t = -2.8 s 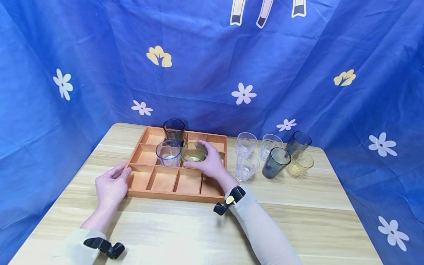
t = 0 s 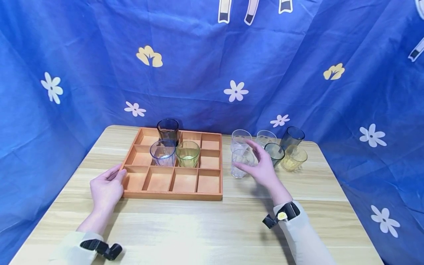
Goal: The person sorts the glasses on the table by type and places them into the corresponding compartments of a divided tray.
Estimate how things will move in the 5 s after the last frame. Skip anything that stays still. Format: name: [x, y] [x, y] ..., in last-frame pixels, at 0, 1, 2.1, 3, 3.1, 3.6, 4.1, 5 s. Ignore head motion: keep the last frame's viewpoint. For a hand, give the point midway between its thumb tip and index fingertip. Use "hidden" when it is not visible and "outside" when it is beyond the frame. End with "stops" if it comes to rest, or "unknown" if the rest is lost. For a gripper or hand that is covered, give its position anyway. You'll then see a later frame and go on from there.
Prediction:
clear glass: [241, 163] [242, 163] [238, 161] [214, 164] [211, 164] [194, 167] [174, 167] [159, 169]
right hand: [230, 152] [229, 159] [224, 157] [198, 163] [195, 163] [178, 167] [157, 166] [142, 168]

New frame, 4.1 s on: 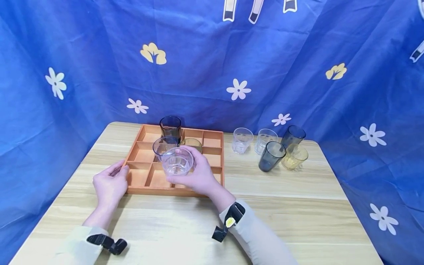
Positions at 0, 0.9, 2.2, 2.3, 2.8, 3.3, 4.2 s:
clear glass: [178, 164] [163, 166] [160, 173] stops
right hand: [161, 163] [146, 165] [145, 173] [146, 173] [158, 172] [179, 173] [226, 169]

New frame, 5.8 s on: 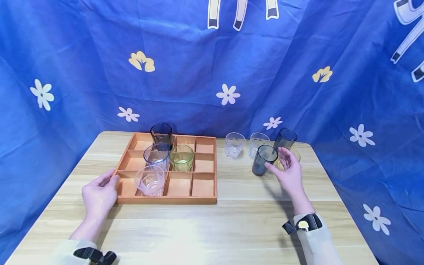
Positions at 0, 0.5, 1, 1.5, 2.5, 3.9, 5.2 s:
tall dark glass: [264, 160] [264, 160] [265, 159] [263, 161] [237, 146] [195, 130] [185, 138]
right hand: [263, 157] [257, 156] [251, 157] [249, 158] [223, 142] [181, 124] [171, 135]

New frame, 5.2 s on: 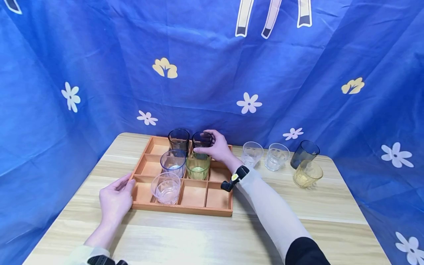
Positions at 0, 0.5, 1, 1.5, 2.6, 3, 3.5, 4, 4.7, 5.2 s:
right hand: [188, 141] [193, 140] [211, 144] [229, 149] [275, 157] [295, 160] [303, 163] [301, 165] [298, 167] [291, 167]

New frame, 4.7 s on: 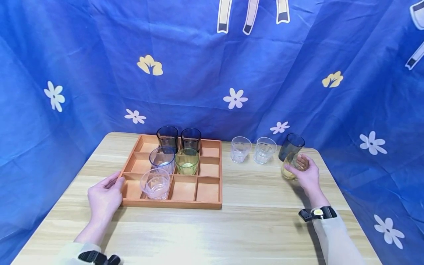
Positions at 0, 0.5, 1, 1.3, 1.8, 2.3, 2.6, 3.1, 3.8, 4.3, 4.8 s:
amber glass: [294, 166] [288, 167] [275, 162] [266, 160] [249, 158] [236, 154] [228, 153] [219, 153] [213, 159] [211, 162] [210, 162]
right hand: [284, 160] [277, 159] [263, 157] [252, 156] [236, 153] [221, 150] [213, 150] [205, 150] [198, 155] [196, 160] [196, 161]

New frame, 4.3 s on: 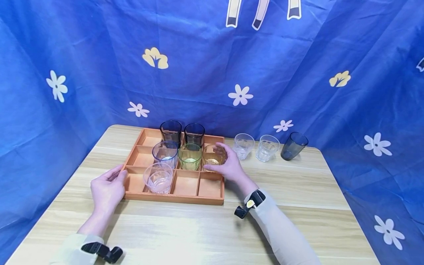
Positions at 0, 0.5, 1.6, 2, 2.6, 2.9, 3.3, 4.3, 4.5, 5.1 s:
right hand: [199, 156] [199, 157] [208, 155] [217, 152] [231, 146] [237, 142] [235, 141] [230, 142] [231, 141] [233, 145]

